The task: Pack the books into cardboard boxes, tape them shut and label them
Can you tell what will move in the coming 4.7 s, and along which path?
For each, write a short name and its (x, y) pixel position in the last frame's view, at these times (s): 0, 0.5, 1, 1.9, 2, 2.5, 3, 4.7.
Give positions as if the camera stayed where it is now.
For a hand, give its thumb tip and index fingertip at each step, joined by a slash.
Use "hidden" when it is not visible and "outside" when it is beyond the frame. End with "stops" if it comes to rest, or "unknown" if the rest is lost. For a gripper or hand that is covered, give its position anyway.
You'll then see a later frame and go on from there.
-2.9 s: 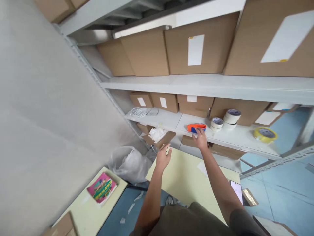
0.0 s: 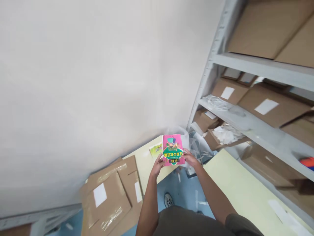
pink book: (173, 150) (257, 168) outside outside outside outside (302, 185) (228, 161)
left hand: (167, 161)/(164, 152) (229, 170)/(225, 157) (281, 195)/(277, 182) (290, 179)/(289, 172) (285, 177)/(284, 169) (304, 196)/(302, 184) (282, 177)/(277, 169) (218, 159)/(219, 155)
right hand: (181, 157)/(180, 151) (257, 183)/(253, 169) outside outside/(313, 200) outside (294, 193)/(292, 185) (309, 206)/(306, 201) (234, 166)/(233, 168)

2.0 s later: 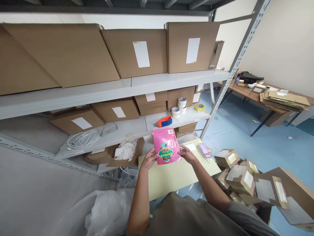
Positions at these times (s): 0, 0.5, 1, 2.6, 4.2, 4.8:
orange and blue tape dispenser: (165, 122) (165, 122) (165, 122) (165, 122) (163, 126) (168, 154)
pink book: (166, 146) (165, 141) (166, 147) (150, 166) stops
left hand: (158, 154)/(159, 145) (170, 153)/(167, 144) (159, 155)/(158, 148) (144, 176)/(143, 170) unknown
right hand: (178, 153)/(177, 146) (168, 156)/(166, 151) (176, 152)/(176, 148) (152, 168)/(156, 166) (167, 129)/(164, 127) (171, 157)/(169, 157)

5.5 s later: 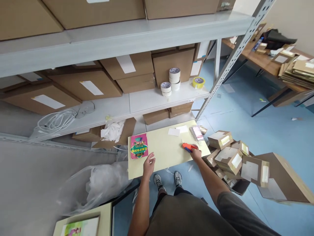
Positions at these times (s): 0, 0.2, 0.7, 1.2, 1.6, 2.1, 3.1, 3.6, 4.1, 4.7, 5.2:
white foam wrapping sheet: hidden hidden hidden hidden hidden (91, 187) (96, 181) (140, 156) (151, 155) (155, 154) (159, 152)
left hand: (155, 157)/(153, 153) (156, 158)/(154, 154) (130, 171)/(129, 166) (76, 219)/(76, 213) (98, 184)/(97, 182) (98, 195)/(96, 187) (81, 188)/(95, 184) (117, 164)/(119, 164) (128, 165)/(126, 166) (159, 165)/(156, 159) (165, 168)/(163, 160)
right hand: (191, 152)/(190, 150) (189, 150)/(189, 147) (153, 151)/(153, 145) (99, 185)/(97, 180) (102, 180)/(100, 174) (89, 192)/(93, 186) (102, 172)/(101, 172) (169, 156)/(167, 155) unknown

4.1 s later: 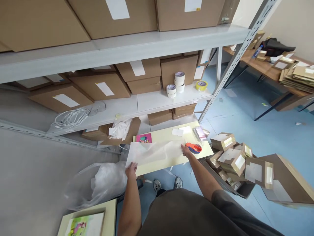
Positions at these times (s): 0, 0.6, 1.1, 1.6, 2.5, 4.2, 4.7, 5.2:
pink book: (143, 143) (143, 143) (143, 143) (143, 143) (140, 147) (148, 157) (158, 151) (166, 153)
white foam wrapping sheet: (156, 153) (159, 153) (163, 151) (163, 154) (160, 154) (161, 154) (167, 150) (173, 152)
left hand: (134, 161)/(132, 163) (163, 164)/(160, 158) (169, 167)/(167, 159) (156, 166)/(154, 160) (135, 151)/(136, 151) (142, 164)/(143, 163) (161, 160)/(163, 156) (169, 166)/(172, 158)

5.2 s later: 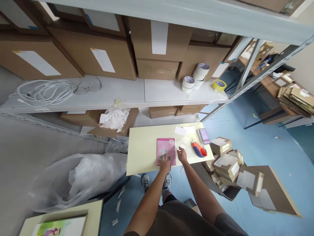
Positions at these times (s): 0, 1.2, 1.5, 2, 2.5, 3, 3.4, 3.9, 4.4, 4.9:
pink book: (166, 151) (173, 148) (175, 149) (160, 147) (141, 142) (139, 143) (144, 144) stops
white foam wrapping sheet: (173, 151) (174, 148) (175, 149) (160, 147) (140, 142) (139, 143) (143, 143) stops
left hand: (169, 166)/(171, 158) (181, 151)/(177, 148) (179, 153)/(177, 150) (156, 152)/(155, 147) (133, 148)/(132, 144) (129, 155)/(128, 150) (124, 188)/(121, 183) outside outside outside
right hand: (176, 150)/(176, 148) (186, 145)/(179, 146) (186, 148)/(184, 148) (170, 145)/(167, 146) (146, 140)/(146, 139) (146, 145)/(145, 142) (137, 169)/(134, 164) outside outside outside

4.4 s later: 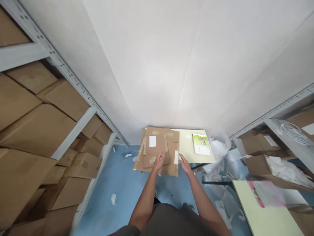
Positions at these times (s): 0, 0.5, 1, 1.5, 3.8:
brown cardboard box with white labels: (161, 151) (161, 151) (160, 150) (160, 150) (220, 159)
left hand: (165, 155)/(163, 151) (158, 167)/(161, 157) (157, 168)/(161, 161) (153, 169)/(158, 160) (190, 159)/(189, 156)
right hand: (177, 159)/(178, 154) (170, 157)/(172, 154) (165, 161)/(165, 156) (174, 163)/(175, 160) (247, 188)/(248, 188)

